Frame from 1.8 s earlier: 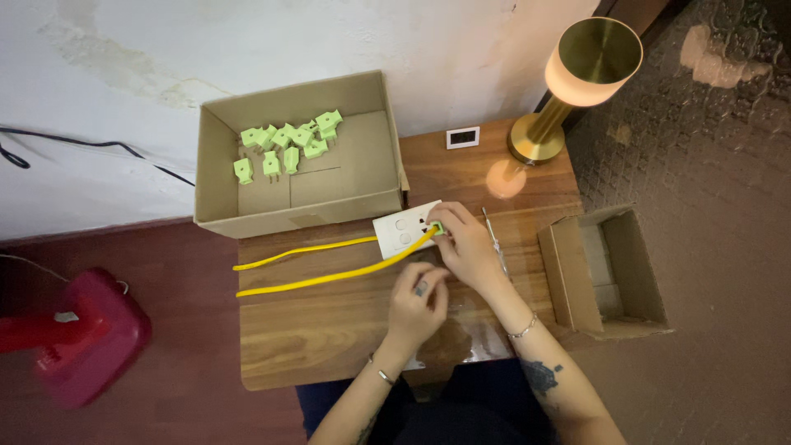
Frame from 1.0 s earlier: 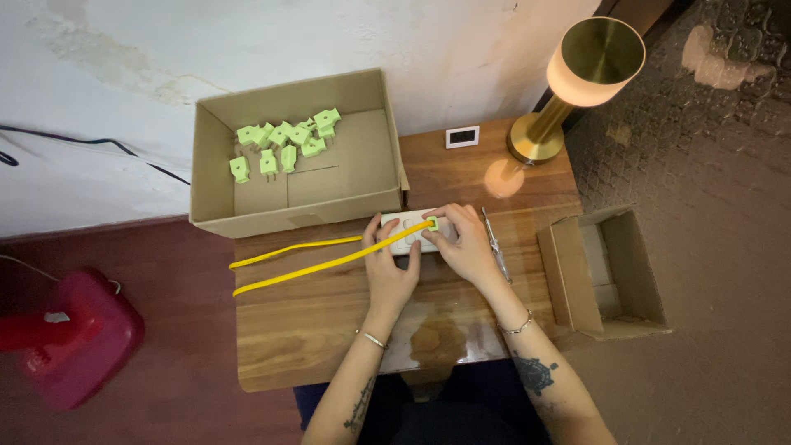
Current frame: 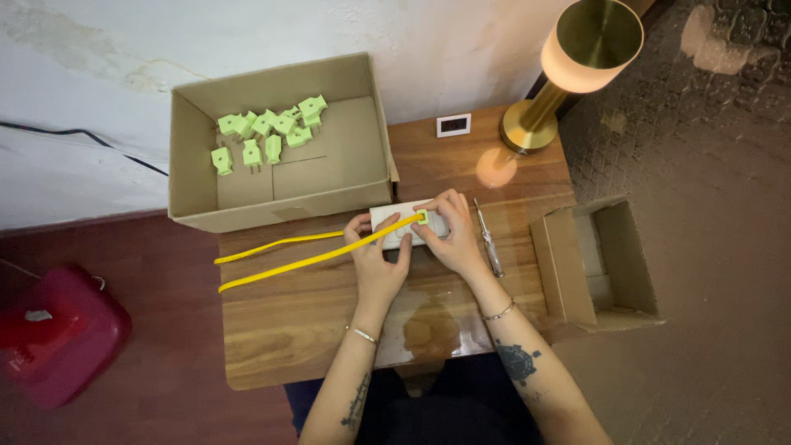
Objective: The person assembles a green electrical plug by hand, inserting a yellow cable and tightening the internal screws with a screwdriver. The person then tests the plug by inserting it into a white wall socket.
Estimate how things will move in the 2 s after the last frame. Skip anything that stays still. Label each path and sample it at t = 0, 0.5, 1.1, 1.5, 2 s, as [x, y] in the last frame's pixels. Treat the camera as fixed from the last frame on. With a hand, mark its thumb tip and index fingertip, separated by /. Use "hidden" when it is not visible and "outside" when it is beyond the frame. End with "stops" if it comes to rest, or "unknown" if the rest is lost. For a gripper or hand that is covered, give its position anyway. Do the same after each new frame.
left hand: [411, 234]/[398, 214] [407, 234]/[399, 216] [406, 235]/[396, 220] [405, 236]/[395, 217] [395, 226]/[371, 222]

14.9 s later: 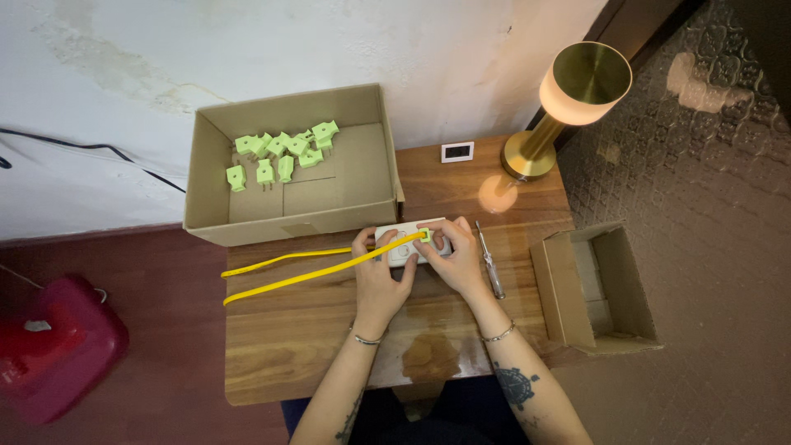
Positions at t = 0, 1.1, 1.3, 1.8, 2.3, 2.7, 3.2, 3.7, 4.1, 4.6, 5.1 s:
left hand: [415, 254]/[394, 232] [415, 255]/[395, 233] [415, 255]/[396, 232] [416, 254]/[403, 233] [415, 255]/[403, 233] [416, 255]/[404, 232] [415, 255]/[404, 232] [416, 255]/[405, 233] [416, 254]/[408, 233] [415, 255]/[409, 233] [413, 254]/[406, 246]

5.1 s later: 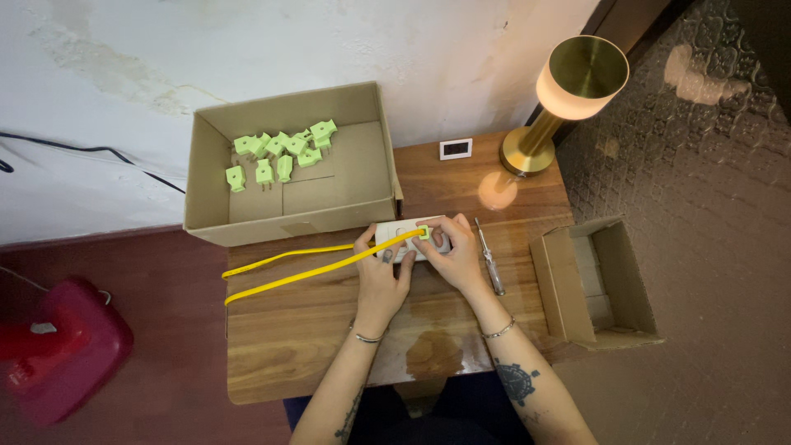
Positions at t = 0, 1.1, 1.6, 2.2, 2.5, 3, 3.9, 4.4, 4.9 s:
left hand: [412, 252]/[405, 243] [414, 252]/[405, 254] [414, 252]/[397, 234] [413, 252]/[400, 227] stops

